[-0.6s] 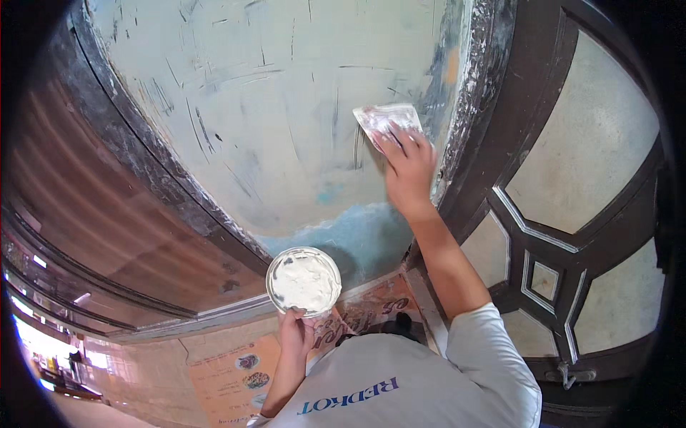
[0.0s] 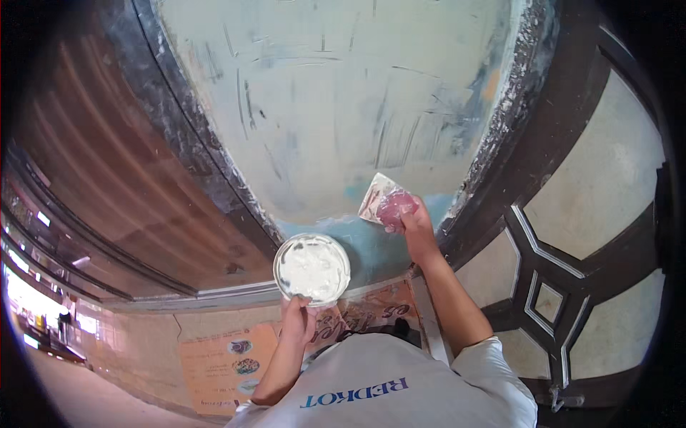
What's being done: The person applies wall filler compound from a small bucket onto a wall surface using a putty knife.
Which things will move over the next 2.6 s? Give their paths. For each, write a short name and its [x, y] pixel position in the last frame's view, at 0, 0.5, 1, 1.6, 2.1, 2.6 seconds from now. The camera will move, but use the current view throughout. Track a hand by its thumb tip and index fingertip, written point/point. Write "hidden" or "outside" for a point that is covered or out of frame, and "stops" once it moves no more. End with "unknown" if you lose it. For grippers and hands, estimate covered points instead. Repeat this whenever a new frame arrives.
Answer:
round container of white filler: [312, 270] [311, 255] [277, 243] [267, 233] [289, 239] [310, 240]
pink putty scraper: [386, 202] [349, 239] [367, 227] [353, 245] [329, 243] [340, 243]
left hand: [306, 299]/[299, 273] [305, 287]/[299, 258] [282, 279]/[267, 249] [279, 274]/[257, 246] [297, 282]/[278, 249] [308, 280]/[295, 247]
right hand: [401, 210]/[394, 201] [366, 242]/[361, 233] [378, 220]/[378, 212] [368, 230]/[360, 204] [348, 227]/[333, 211] [356, 235]/[340, 216]

